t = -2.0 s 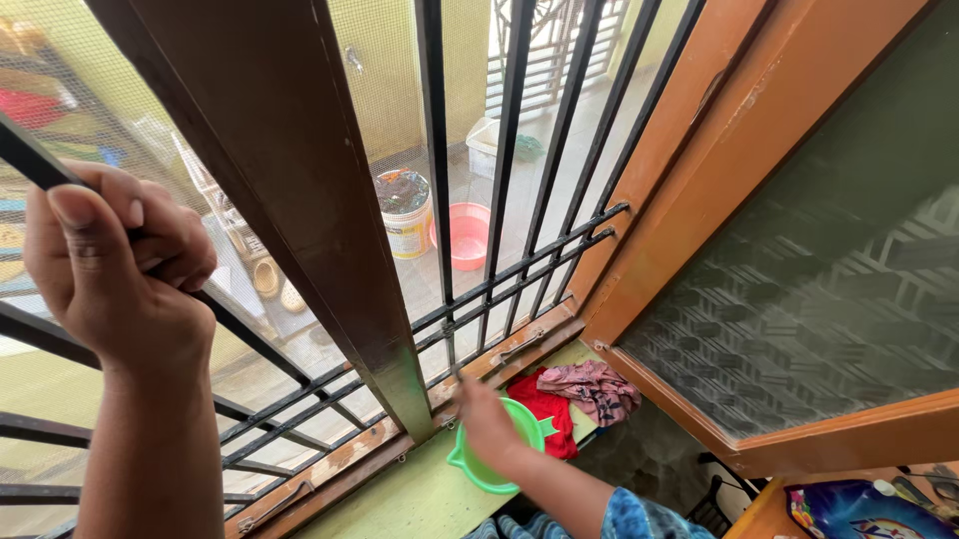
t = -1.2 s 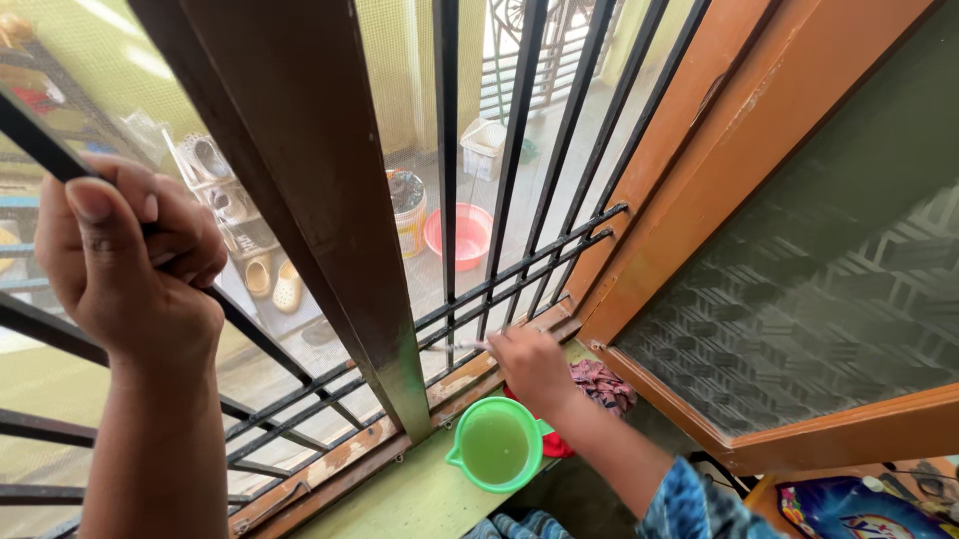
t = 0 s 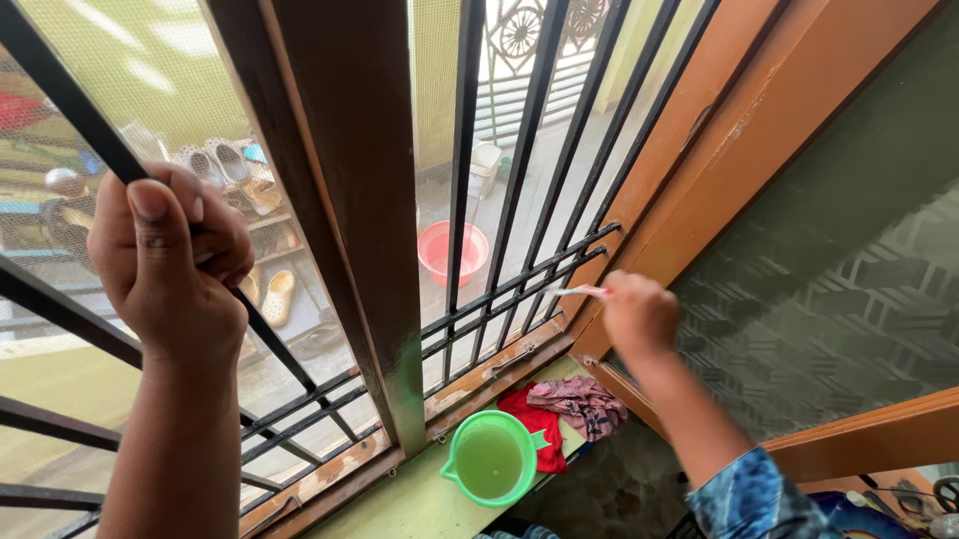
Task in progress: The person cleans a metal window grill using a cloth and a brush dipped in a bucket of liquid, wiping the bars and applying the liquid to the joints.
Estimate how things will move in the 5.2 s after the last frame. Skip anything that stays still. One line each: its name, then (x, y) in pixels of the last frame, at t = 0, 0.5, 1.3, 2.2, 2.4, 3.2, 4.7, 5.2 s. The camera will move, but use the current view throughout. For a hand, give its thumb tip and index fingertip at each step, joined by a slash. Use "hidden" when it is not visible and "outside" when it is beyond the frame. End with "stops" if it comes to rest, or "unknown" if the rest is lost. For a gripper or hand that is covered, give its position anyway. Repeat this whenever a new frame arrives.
white toothbrush: (584, 290) (608, 265) (613, 270) (506, 439) (514, 480) (474, 394) (496, 369) (484, 409)
left hand: (137, 199)/(195, 220) (137, 197)/(199, 217) (127, 190)/(188, 226) (131, 204)/(190, 232) (134, 222)/(192, 246) (123, 210)/(187, 240) (130, 218)/(192, 233) (116, 228)/(180, 237)
right hand: (597, 288)/(615, 296) (633, 254)/(632, 262) (618, 289)/(629, 291) (530, 456)/(534, 466) (529, 476)/(532, 481) (484, 417)/(475, 399) (523, 381)/(494, 365) (505, 423)/(494, 408)

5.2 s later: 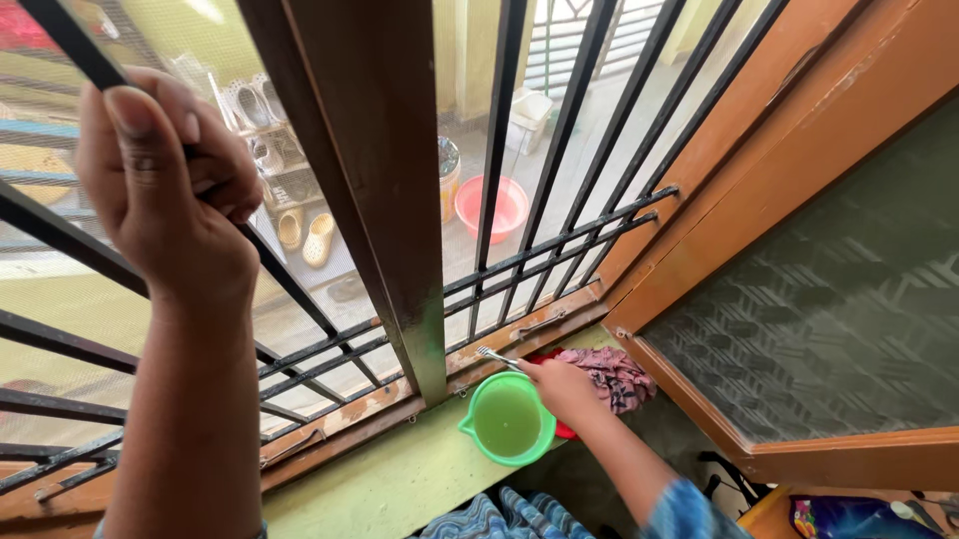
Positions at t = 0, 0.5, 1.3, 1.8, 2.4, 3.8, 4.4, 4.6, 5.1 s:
white toothbrush: (509, 362) (532, 339) (544, 354) (518, 346) (527, 316) (559, 435) (584, 330) (603, 306) (557, 324)
left hand: (113, 124)/(192, 147) (125, 111)/(202, 152) (105, 107)/(185, 154) (92, 106)/(181, 158) (117, 104)/(198, 137) (128, 122)/(203, 153) (109, 123)/(190, 164) (114, 123)/(191, 169) (112, 114)/(176, 157)
right hand: (530, 378)/(520, 362) (559, 359)/(534, 337) (550, 370)/(544, 349) (523, 357)/(515, 343) (529, 346)/(528, 317) (581, 449)/(585, 448) (601, 338)/(591, 324) (616, 330)/(621, 327) (572, 342)/(579, 345)

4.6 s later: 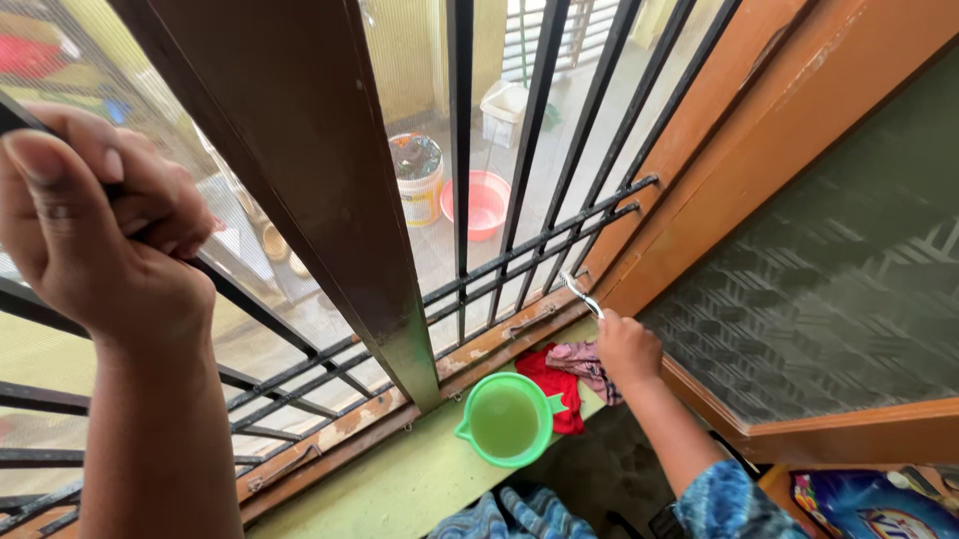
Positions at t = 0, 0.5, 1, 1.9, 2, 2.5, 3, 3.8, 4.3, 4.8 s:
white toothbrush: (587, 299) (543, 320) (538, 332) (553, 278) (546, 299) (597, 269) (591, 271) (583, 267) (566, 308) (557, 312)
left hand: (20, 165)/(124, 203) (22, 153)/(108, 191) (21, 158)/(112, 199) (20, 148)/(115, 191) (22, 156)/(109, 184) (59, 133)/(120, 181) (44, 146)/(111, 187) (72, 154)/(126, 212) (229, 259)/(179, 266) (264, 260)/(173, 245)
right hand: (601, 323)/(607, 319) (559, 338)/(567, 340) (560, 349)/(566, 350) (571, 317)/(563, 296) (558, 327)/(553, 304) (625, 307)/(610, 281) (618, 309)/(604, 283) (591, 304)/(587, 286) (576, 323)/(572, 306) (564, 326)/(560, 318)

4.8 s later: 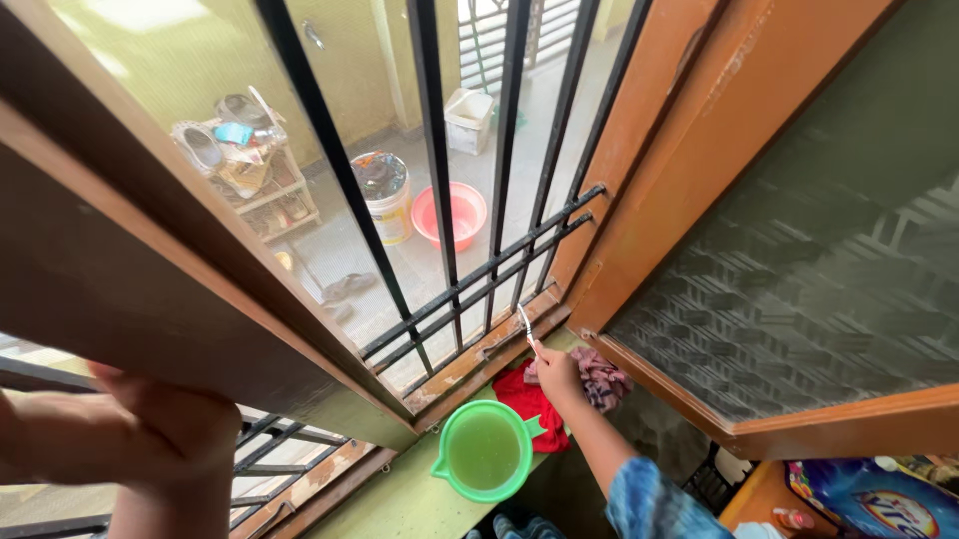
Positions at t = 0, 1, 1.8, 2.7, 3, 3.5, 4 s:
white toothbrush: (529, 331) (573, 287) (554, 319) (562, 307) (564, 348) (513, 475) (534, 472)
left hand: (150, 354)/(36, 355) (137, 349)/(77, 341) (19, 356)/(86, 403) (23, 357)/(88, 399) (13, 342)/(87, 382) outside/(69, 379) outside/(13, 330)
right hand: (537, 345)/(533, 337) (592, 317)/(577, 287) (559, 335)/(556, 312) (569, 332)/(575, 316) (575, 363)/(582, 339) (531, 473)/(533, 474) (556, 487)/(554, 477)

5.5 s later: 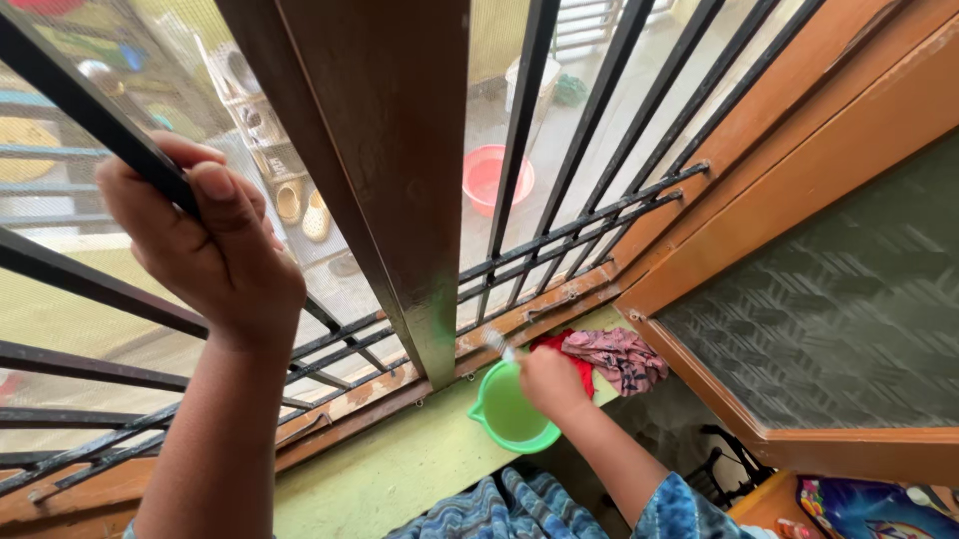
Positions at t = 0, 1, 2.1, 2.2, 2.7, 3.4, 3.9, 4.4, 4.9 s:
white toothbrush: (505, 350) (497, 339) (526, 320) (539, 317) (536, 324) (529, 320) (561, 305) (574, 305) (607, 302)
left hand: (210, 190)/(206, 184) (222, 181)/(215, 179) (215, 177)/(209, 174) (211, 177)/(200, 172) (226, 173)/(223, 178) (220, 176)/(210, 166) (207, 155)/(209, 167) (229, 152)/(214, 168) (209, 155)/(203, 159)
right hand: (528, 369)/(522, 367) (517, 368)/(506, 349) (543, 342)/(541, 333) (548, 338)/(547, 333) (549, 348)/(540, 330) (541, 352)/(533, 333) (570, 333)/(566, 310) (573, 331)/(569, 309) (610, 343)/(604, 308)

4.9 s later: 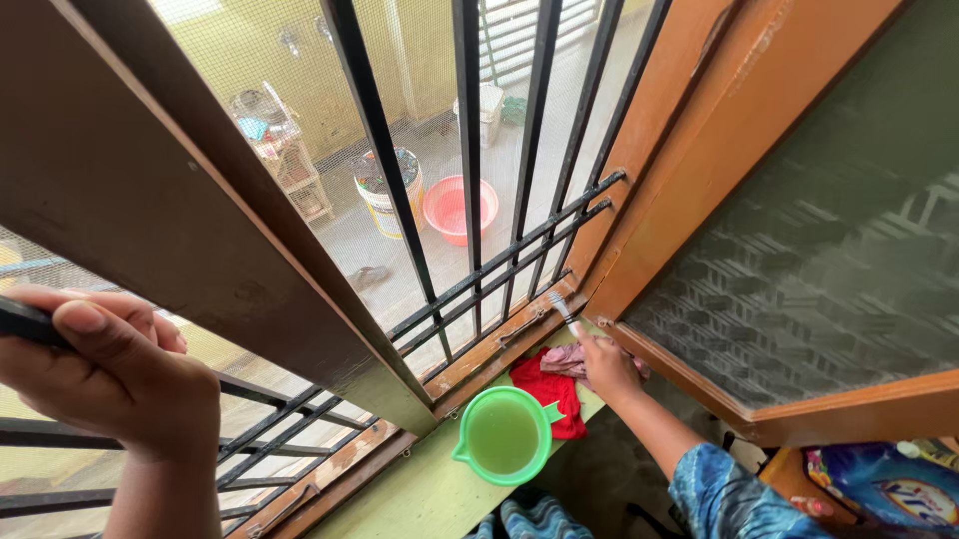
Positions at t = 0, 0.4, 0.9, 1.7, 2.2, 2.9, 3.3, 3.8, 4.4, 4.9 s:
white toothbrush: (571, 322) (551, 314) (563, 309) (567, 316) (528, 354) (499, 471) (507, 437) stops
pink patterned cloth: (572, 361) (572, 361) (572, 361) (572, 361) (572, 361) (572, 361) (586, 367) (499, 357) (392, 367) (420, 345)
left hand: (76, 303)/(85, 299) (74, 313)/(104, 321) (72, 324)/(135, 351) (55, 327)/(127, 359) (65, 324)/(89, 318) (68, 328)/(76, 315) (64, 308)/(114, 328) (87, 303)/(92, 310) (79, 306)/(85, 313) (78, 305)/(87, 303)
right hand: (584, 361)/(571, 328) (568, 317)/(581, 335) (576, 334)/(562, 313) (569, 319)/(559, 309) (531, 348)/(525, 346) (524, 465)/(516, 467) (573, 377)/(577, 375) (547, 365)/(543, 361) (416, 363)/(403, 341) (443, 336)/(443, 310)

